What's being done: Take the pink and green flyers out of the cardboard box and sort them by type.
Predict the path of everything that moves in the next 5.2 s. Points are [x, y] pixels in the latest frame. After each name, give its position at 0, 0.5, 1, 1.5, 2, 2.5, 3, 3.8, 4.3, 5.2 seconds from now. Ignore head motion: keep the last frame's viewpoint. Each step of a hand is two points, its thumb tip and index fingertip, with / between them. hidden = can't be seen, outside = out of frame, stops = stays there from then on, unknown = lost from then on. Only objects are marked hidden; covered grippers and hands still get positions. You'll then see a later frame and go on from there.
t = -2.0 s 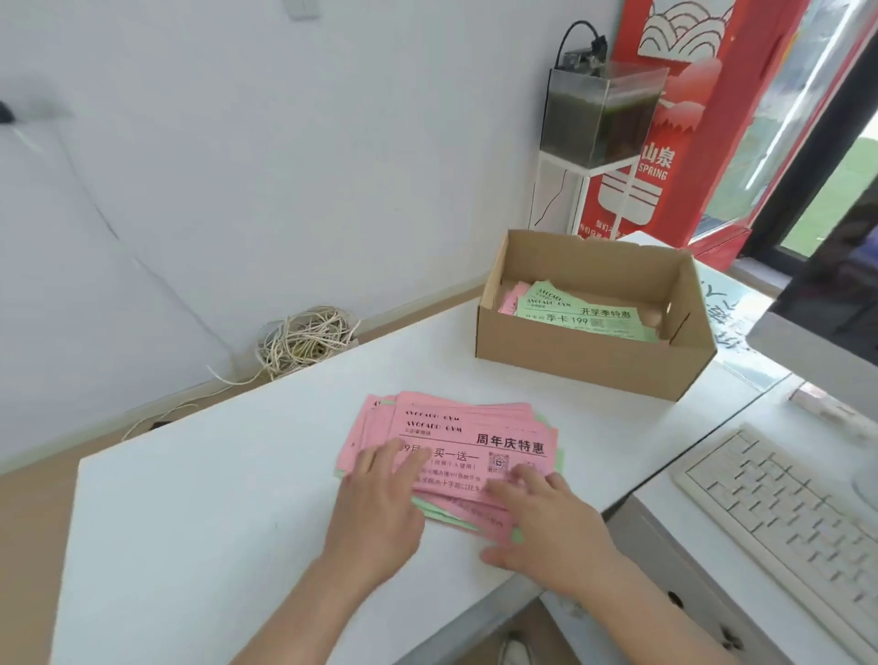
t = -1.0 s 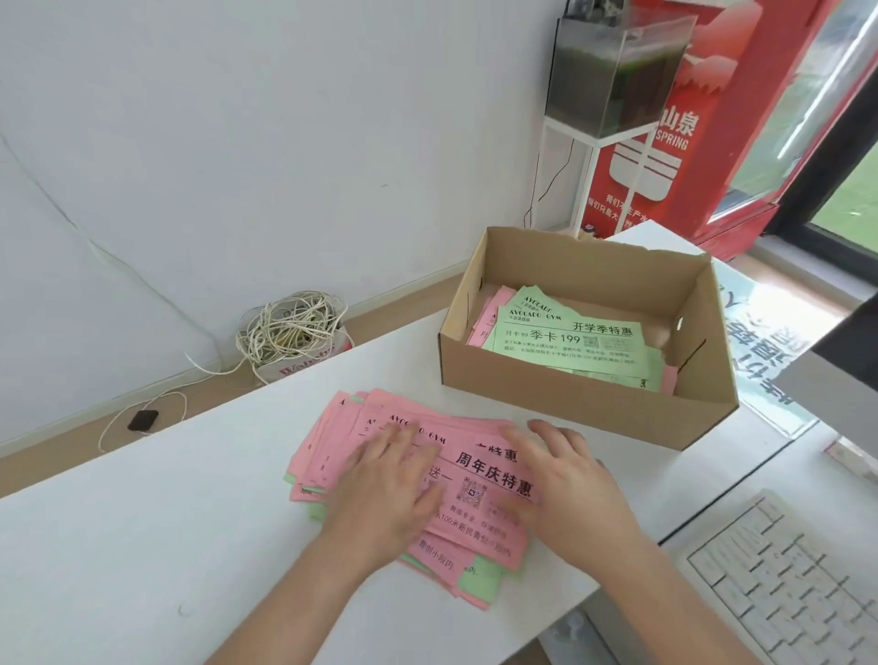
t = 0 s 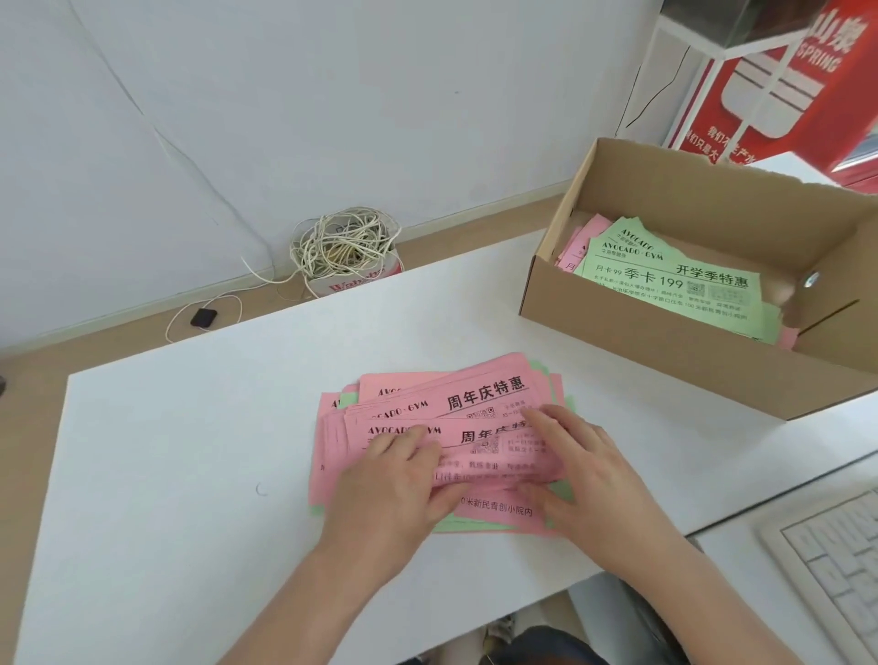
bunch of pink anniversary flyers: [453, 446] [459, 435] [454, 447] [444, 436] [428, 409] [422, 403] [434, 395] [429, 395] [428, 400] [420, 395]
left hand: [466, 483]/[440, 463] [453, 442]/[444, 382] [440, 533]/[434, 457] [465, 497]/[450, 436] [404, 458]/[450, 399] [413, 468]/[455, 420] [420, 449]/[406, 460] [404, 438]/[378, 459] [399, 434]/[382, 457] [446, 473]/[432, 433]
right hand: [517, 481]/[520, 403] [548, 451]/[542, 400] [550, 406]/[545, 436] [562, 418]/[553, 413] [543, 437]/[513, 417] [536, 478]/[513, 391] [535, 414]/[529, 392] [552, 392]/[525, 432] [547, 404]/[530, 449] [521, 413]/[535, 415]

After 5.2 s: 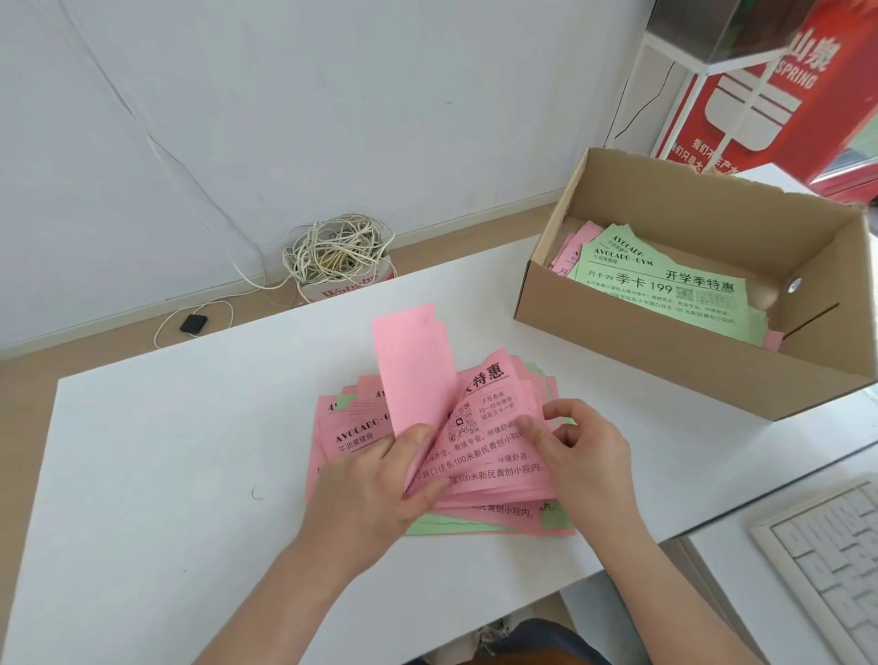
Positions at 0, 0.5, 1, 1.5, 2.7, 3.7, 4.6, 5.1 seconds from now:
bunch of pink anniversary flyers: [418, 398] [415, 404] [406, 391] [386, 389] [382, 379] [432, 423] [366, 404] [149, 441]
left hand: [445, 475]/[430, 435] [441, 488]/[438, 430] [411, 457]/[428, 416] [434, 474]/[427, 443] [383, 441]/[383, 392] [403, 501]/[489, 464] [257, 506]/[208, 413] [45, 474]/[24, 461]
right hand: [519, 414]/[531, 417] [517, 411]/[539, 397] [521, 422]/[536, 388] [540, 438]/[538, 397] [541, 428]/[540, 409] [525, 378]/[506, 392] [451, 378]/[434, 325] [239, 415]/[201, 354]

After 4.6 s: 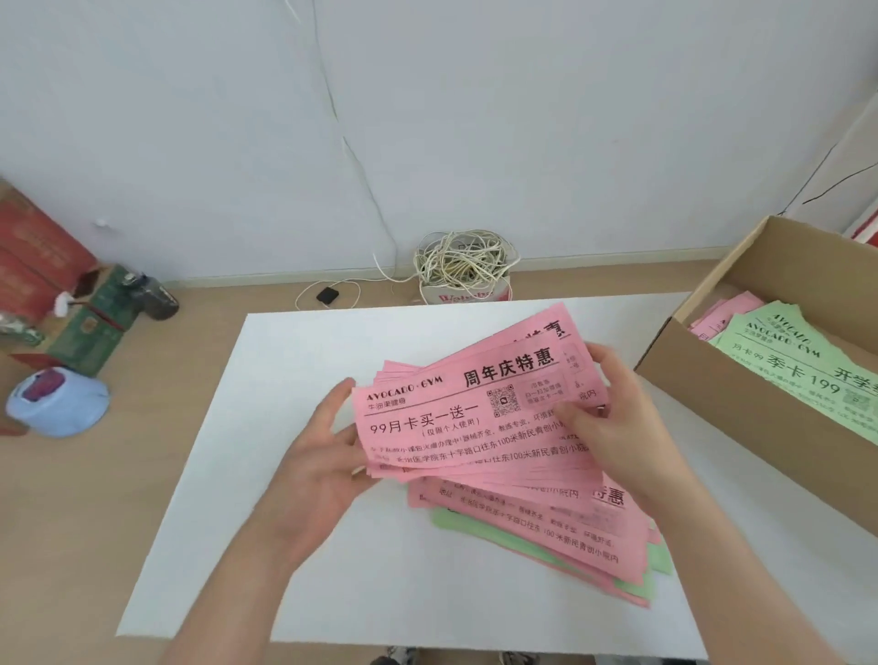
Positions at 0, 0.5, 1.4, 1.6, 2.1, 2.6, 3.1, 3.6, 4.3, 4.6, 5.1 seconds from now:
bunch of pink anniversary flyers: [477, 404] [308, 378] [308, 361] [307, 348] [312, 354] [305, 356] [304, 346] stops
bunch of pink back-to-school flyers: hidden hidden hidden hidden hidden hidden hidden hidden [541, 479] [537, 453] [536, 452]
left hand: [382, 454]/[355, 371] [239, 379]/[233, 365] [259, 363]/[249, 341] [264, 364]/[250, 343] [258, 361]/[243, 340] [240, 376]/[229, 338] [259, 385]/[251, 365] [336, 437]/[351, 440] [497, 506]/[508, 505] [508, 469]/[496, 484] [523, 520]/[534, 474]
right hand: [560, 406]/[558, 353] [374, 380]/[365, 323] [359, 366]/[359, 304] [349, 361]/[352, 295] [370, 365]/[356, 314] [360, 356]/[362, 302] [349, 352]/[364, 315] [447, 468]/[451, 433] [653, 503]/[657, 483] [638, 523]/[642, 481] [623, 486]/[614, 464]

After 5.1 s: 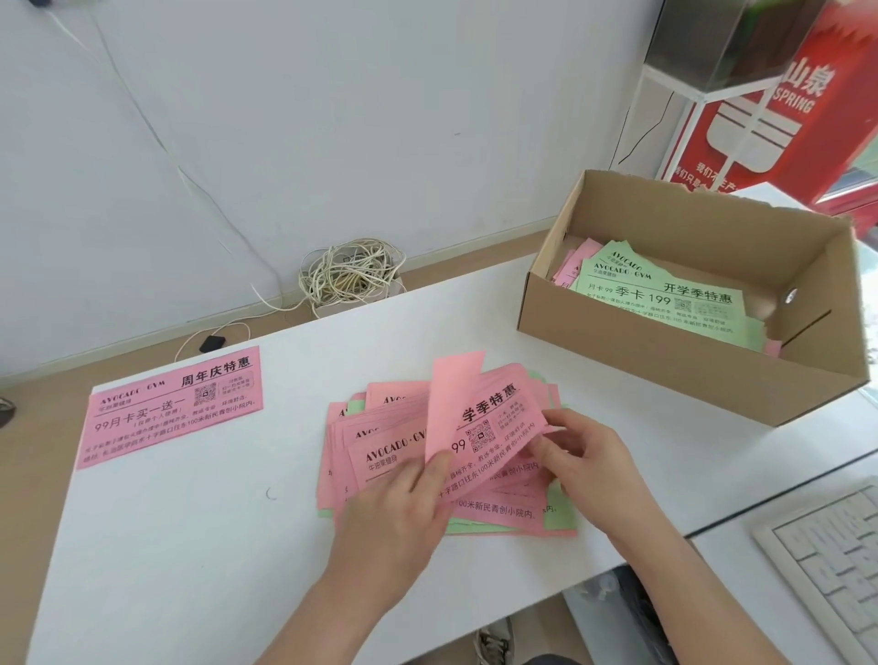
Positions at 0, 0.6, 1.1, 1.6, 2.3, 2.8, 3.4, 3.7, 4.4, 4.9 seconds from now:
bunch of pink back-to-school flyers: [446, 432] [417, 417] [402, 406] [403, 409] [405, 407] [444, 431] [424, 429] [445, 443] [189, 517] [178, 515]
left hand: [451, 501]/[450, 454] [445, 506]/[424, 441] [407, 462]/[409, 407] [384, 470]/[408, 442] [382, 463]/[383, 471] [405, 519]/[441, 429] [416, 467]/[410, 472] [427, 501]/[415, 497] [86, 574]/[46, 517] [111, 587]/[113, 516]
right hand: [528, 435]/[515, 418] [530, 433]/[525, 428] [520, 423]/[521, 393] [540, 386]/[512, 426] [551, 368]/[499, 416] [531, 433]/[522, 409] [534, 370]/[519, 425] [521, 422]/[494, 424] [262, 497]/[255, 458] [219, 535]/[231, 471]

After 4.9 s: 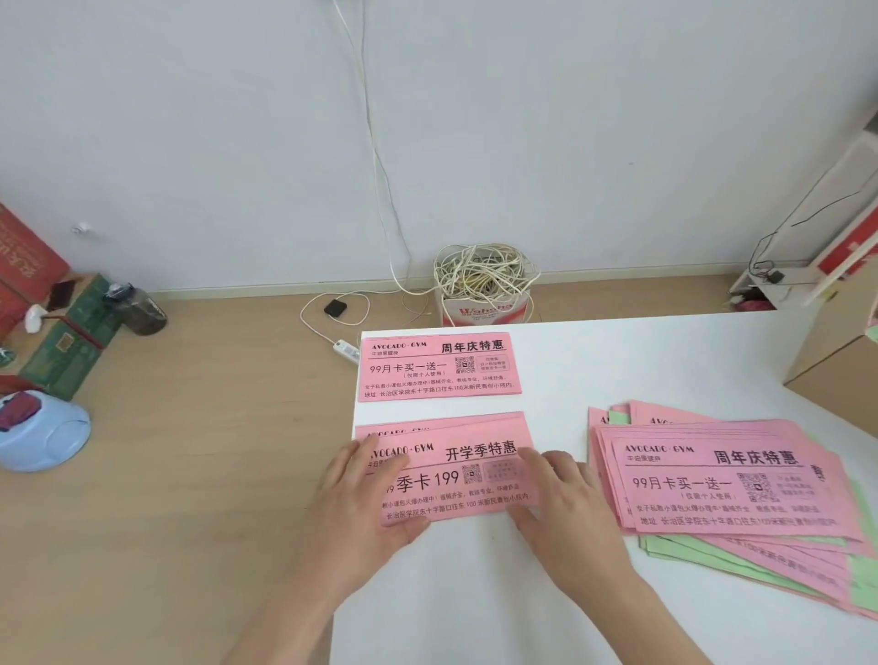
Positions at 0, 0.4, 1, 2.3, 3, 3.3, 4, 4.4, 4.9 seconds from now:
bunch of pink anniversary flyers: hidden hidden hidden [731, 441] [706, 405] [708, 406] [739, 406] [716, 417] [712, 396]
left hand: [428, 518]/[404, 453] [425, 503]/[406, 412] [566, 523]/[576, 480] [743, 507]/[726, 482] [686, 452]/[687, 458] [694, 456]/[694, 408] [694, 456]/[744, 401] [754, 514]/[714, 469] [694, 449]/[720, 406]
right hand: [510, 502]/[519, 446] [501, 487]/[512, 416] [707, 525]/[714, 458] [830, 480]/[825, 446] [807, 470]/[802, 448] [791, 475]/[809, 442] [830, 441]/[820, 427] [799, 453]/[780, 448] [788, 488]/[797, 464]

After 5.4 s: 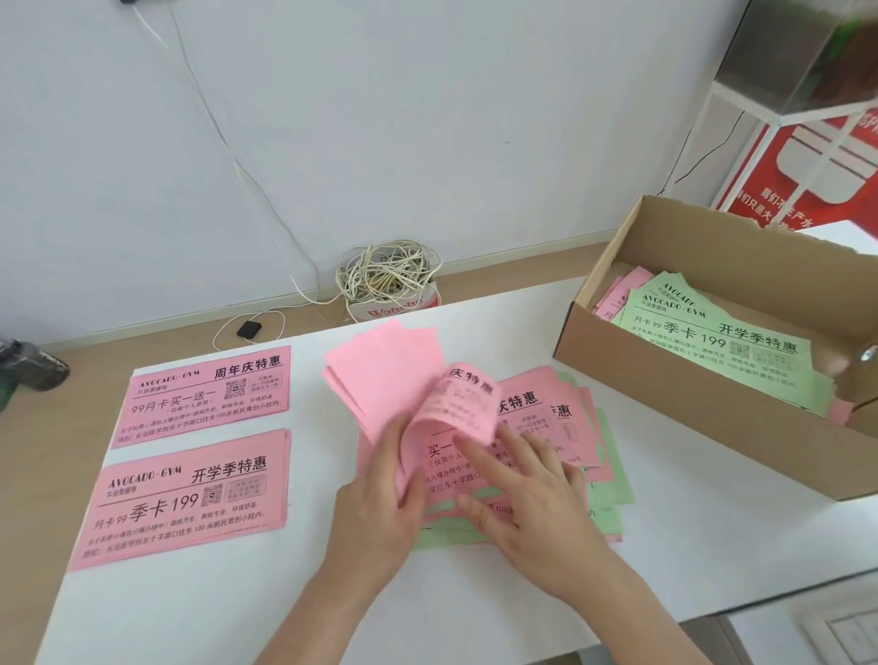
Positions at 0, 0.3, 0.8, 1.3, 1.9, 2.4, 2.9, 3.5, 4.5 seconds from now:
bunch of pink anniversary flyers: [405, 395] [398, 399] [404, 411] [465, 428] [463, 449] [227, 553] [169, 590] [118, 424] [172, 388]
left hand: [429, 469]/[413, 410] [413, 455]/[396, 399] [387, 463]/[356, 387] [448, 503]/[484, 441] [403, 479]/[344, 402] [171, 586]/[138, 559] [128, 619]/[93, 590] [61, 426]/[27, 398] [171, 545]/[204, 478]
right hand: [460, 491]/[459, 433] [506, 473]/[539, 454] [520, 470]/[526, 406] [581, 374]/[536, 393] [539, 432]/[519, 413] [367, 499]/[354, 507] [293, 544]/[264, 514] [230, 434]/[222, 384] [228, 528]/[236, 449]

